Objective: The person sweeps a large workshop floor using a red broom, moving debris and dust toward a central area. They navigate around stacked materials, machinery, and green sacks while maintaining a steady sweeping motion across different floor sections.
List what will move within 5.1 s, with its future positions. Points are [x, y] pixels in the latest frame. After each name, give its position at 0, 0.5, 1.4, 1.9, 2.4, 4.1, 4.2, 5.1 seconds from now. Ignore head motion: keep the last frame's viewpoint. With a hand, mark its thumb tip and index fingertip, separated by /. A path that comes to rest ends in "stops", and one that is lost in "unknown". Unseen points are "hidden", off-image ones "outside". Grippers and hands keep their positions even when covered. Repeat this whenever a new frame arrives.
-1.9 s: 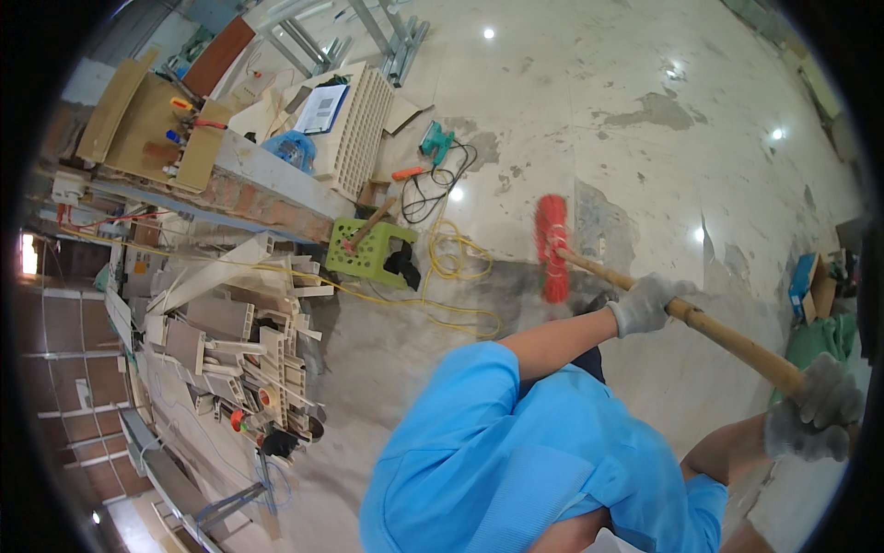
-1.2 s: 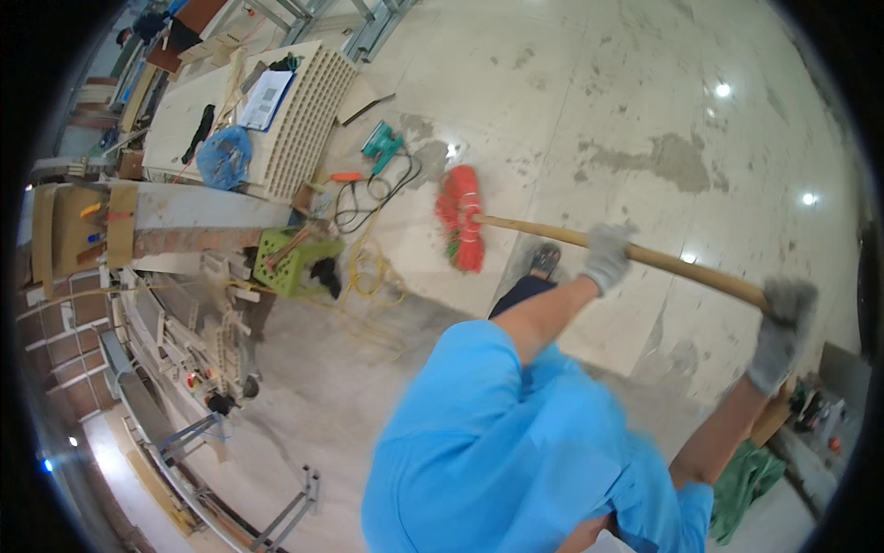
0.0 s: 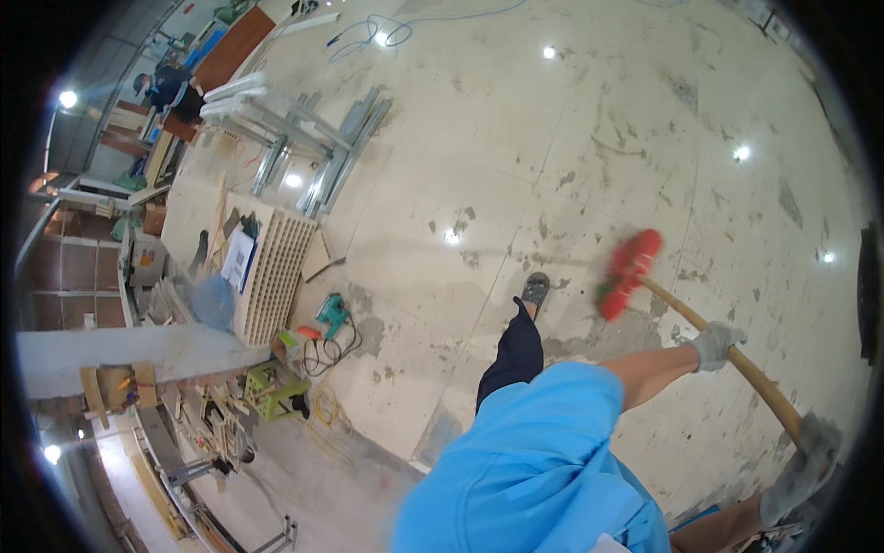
red broom with wooden handle: [630, 274] [570, 121] [793, 150] [708, 46] [819, 132] hidden hidden hidden
left hand: [722, 349]/[733, 342] [692, 241]/[705, 233] [824, 220]/[826, 218] [745, 128]/[751, 132] [835, 194]/[837, 194] [816, 132]/[819, 137] [820, 138]/[824, 143] unknown
right hand: [813, 424]/[811, 426] [843, 300]/[836, 295] unknown

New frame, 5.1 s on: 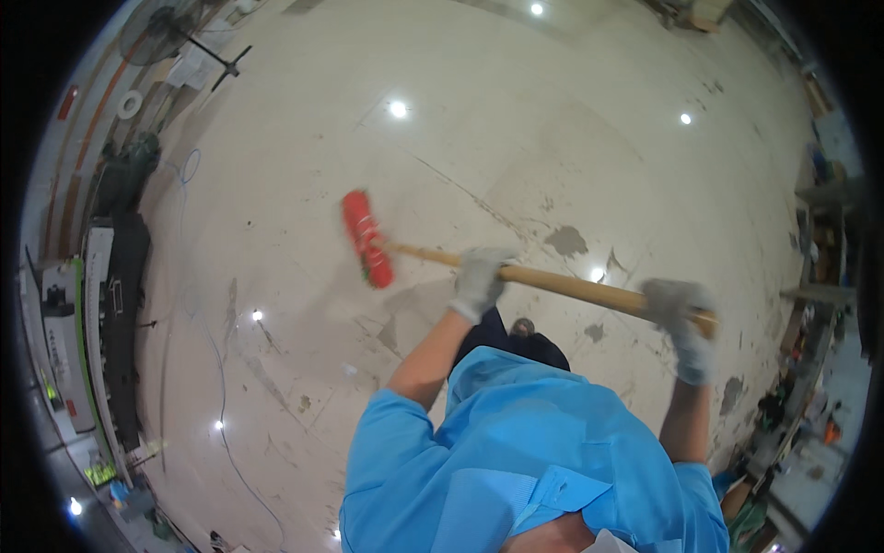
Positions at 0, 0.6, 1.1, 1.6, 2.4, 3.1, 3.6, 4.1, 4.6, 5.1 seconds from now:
red broom with wooden handle: [369, 241] [313, 134] [312, 77] outside outside outside [770, 98] [782, 113] [811, 256] [787, 279]
left hand: [503, 273]/[513, 257] [405, 156]/[411, 147] [386, 90]/[377, 83] [373, 23]/[376, 13] [604, 3]/[617, 2] [654, 23]/[663, 27] [722, 115]/[728, 119] [742, 141]/[745, 151] [765, 267]/[763, 280] [748, 223]/[744, 226]
right hand: [675, 325]/[675, 323] [459, 45]/[464, 51] outside outside outside outside [725, 13]/[731, 18] [797, 129]/[789, 126] [829, 232]/[822, 230] unknown

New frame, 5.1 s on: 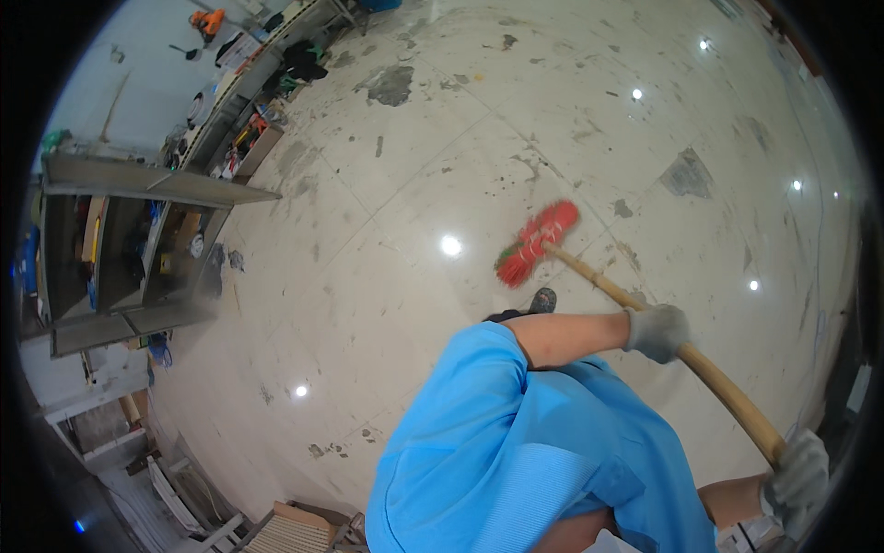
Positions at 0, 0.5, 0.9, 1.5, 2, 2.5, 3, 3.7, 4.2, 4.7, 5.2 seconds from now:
red broom with wooden handle: [540, 243] [465, 57] [505, 55] [380, 52] [350, 49] [309, 13] [268, 36] outside outside outside outside
left hand: [670, 347]/[683, 344] [594, 171]/[612, 165] [659, 144]/[661, 143] [527, 21]/[527, 12] outside outside [337, 15]/[335, 12] outside outside outside outside
right hand: [793, 498]/[788, 483] [729, 237]/[720, 249] unknown

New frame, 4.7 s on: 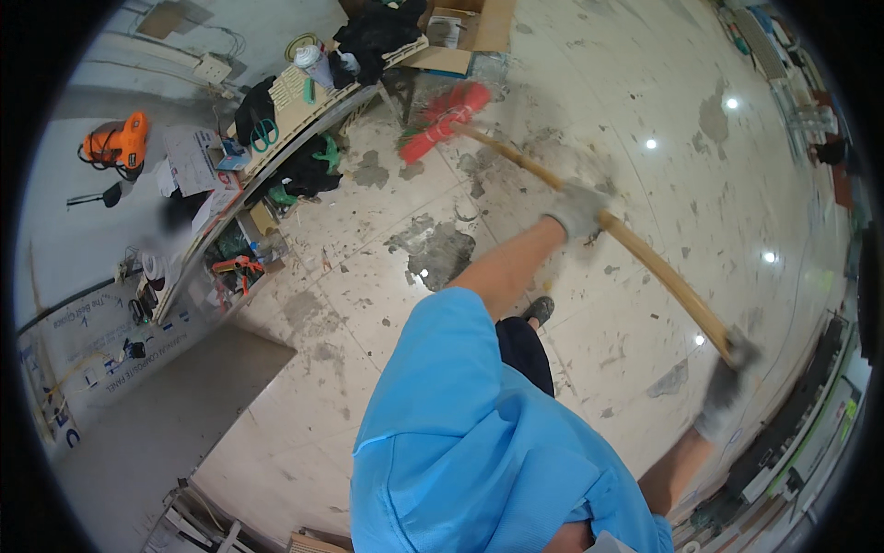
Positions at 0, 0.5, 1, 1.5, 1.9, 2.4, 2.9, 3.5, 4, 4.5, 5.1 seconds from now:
red broom with wooden handle: [446, 122] [502, 203] [625, 191] [552, 58] [573, 28] [650, 98] [622, 320] outside outside outside outside
left hand: [599, 223]/[603, 217] [670, 264]/[684, 258] [665, 195]/[667, 180] [636, 127]/[641, 120] [636, 108]/[644, 100] [660, 313]/[663, 314] [579, 451]/[578, 448] [629, 111]/[634, 110] [633, 91]/[635, 91] [699, 100]/[700, 103] outside

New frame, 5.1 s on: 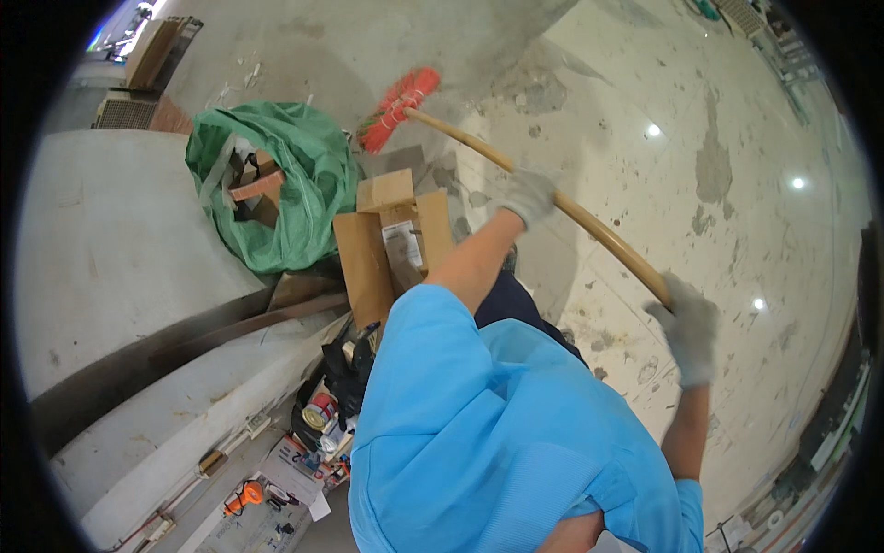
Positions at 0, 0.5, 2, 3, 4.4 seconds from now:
red broom with wooden handle: [399, 109] [506, 113] [319, 19] [243, 44] [185, 93]
left hand: [547, 194]/[557, 180] [670, 205]/[674, 204] outside outside [195, 31]/[194, 32]
right hand: [653, 310]/[666, 284] [798, 299]/[804, 264] outside outside unknown

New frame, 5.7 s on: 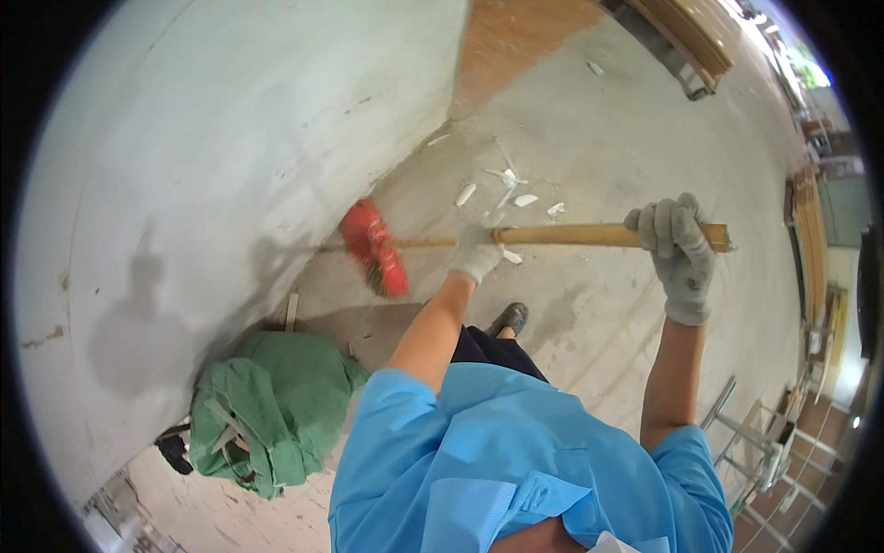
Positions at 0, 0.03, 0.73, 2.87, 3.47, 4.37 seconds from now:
red broom with wooden handle: [374, 247] [389, 235] [518, 284] [629, 228] [546, 54] [593, 54]
white debris scraps: [507, 194] [507, 194] [507, 194] [507, 194] [560, 56] outside
left hand: [496, 233]/[497, 222] [507, 230]/[509, 220] [594, 239]/[594, 226] [661, 350]/[667, 350] [600, 169]/[609, 171] [698, 174]/[697, 172]
right hand: [677, 209]/[677, 231] [696, 215]/[695, 236] [758, 177]/[749, 192] unknown

